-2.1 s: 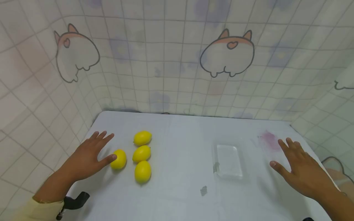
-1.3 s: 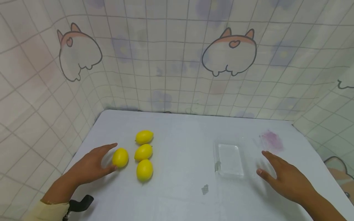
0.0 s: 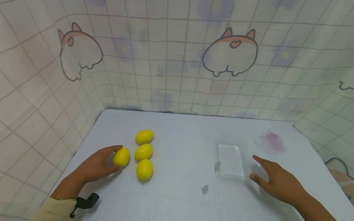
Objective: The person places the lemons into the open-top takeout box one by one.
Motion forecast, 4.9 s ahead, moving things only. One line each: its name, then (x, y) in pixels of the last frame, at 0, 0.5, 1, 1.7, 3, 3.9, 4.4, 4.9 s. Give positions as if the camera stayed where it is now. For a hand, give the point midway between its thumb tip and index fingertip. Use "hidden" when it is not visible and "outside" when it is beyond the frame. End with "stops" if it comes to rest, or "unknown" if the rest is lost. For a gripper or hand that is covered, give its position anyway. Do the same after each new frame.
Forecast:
yellow lemon: (122, 157) (122, 158) (122, 158) (141, 147) (176, 151) (193, 154) (202, 154) (212, 157)
left hand: (123, 155) (124, 156) (126, 155) (143, 145) (176, 150) (193, 152) (202, 153) (212, 155)

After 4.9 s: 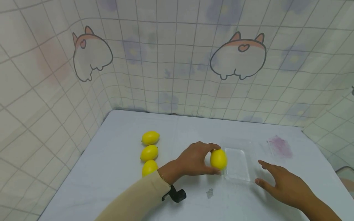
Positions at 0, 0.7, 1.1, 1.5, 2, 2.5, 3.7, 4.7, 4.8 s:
yellow lemon: (218, 160) (227, 161) (231, 162) (233, 164) (239, 165) (243, 167) (232, 169) stops
left hand: (218, 158) (228, 159) (232, 160) (235, 162) (241, 163) (243, 165) (232, 157) (184, 153) (180, 154)

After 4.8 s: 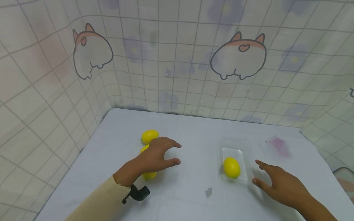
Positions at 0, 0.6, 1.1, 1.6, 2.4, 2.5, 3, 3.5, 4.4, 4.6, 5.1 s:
yellow lemon: (150, 175) (150, 175) (150, 175) (149, 169) (153, 172) (154, 172) (159, 174) (168, 172) (195, 162) (201, 161) (211, 160)
left hand: (180, 153) (161, 156) (152, 161) (151, 166) (155, 171) (156, 171) (161, 172) (170, 169) (196, 160) (202, 158) (212, 158)

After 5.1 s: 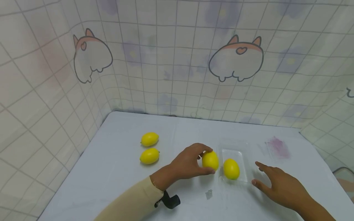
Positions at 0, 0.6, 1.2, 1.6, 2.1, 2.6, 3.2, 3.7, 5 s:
yellow lemon: (210, 161) (222, 161) (226, 163) (229, 163) (231, 167) (231, 168) (230, 169) (232, 169) (234, 169)
left hand: (212, 159) (222, 159) (226, 161) (229, 161) (231, 166) (230, 165) stops

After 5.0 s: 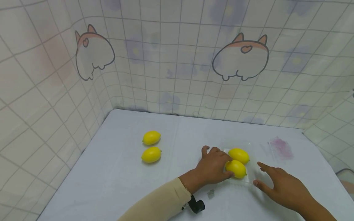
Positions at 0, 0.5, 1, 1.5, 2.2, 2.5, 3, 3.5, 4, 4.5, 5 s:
yellow lemon: (152, 155) (152, 155) (152, 155) (152, 155) (154, 153) (154, 155) (157, 155) (162, 159) (164, 160) (178, 156) (204, 151)
left hand: (230, 165) (226, 162) (205, 152) (182, 149) (158, 150) (155, 152) (159, 153) (163, 156) (166, 159) (180, 155) (204, 150)

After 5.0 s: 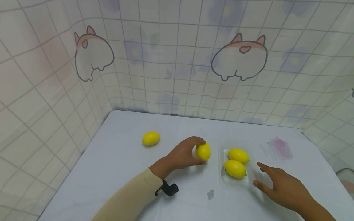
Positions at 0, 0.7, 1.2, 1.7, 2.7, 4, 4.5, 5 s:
yellow lemon: (204, 151) (219, 148) (226, 148) (230, 152) (231, 154) (231, 152) stops
left hand: (203, 151) (219, 147) (225, 148) (230, 150) (228, 151) (227, 154) (226, 154) (220, 150)
right hand: (251, 172) (251, 171) (251, 172) (251, 171) (251, 171) (245, 167) (244, 165) (249, 169)

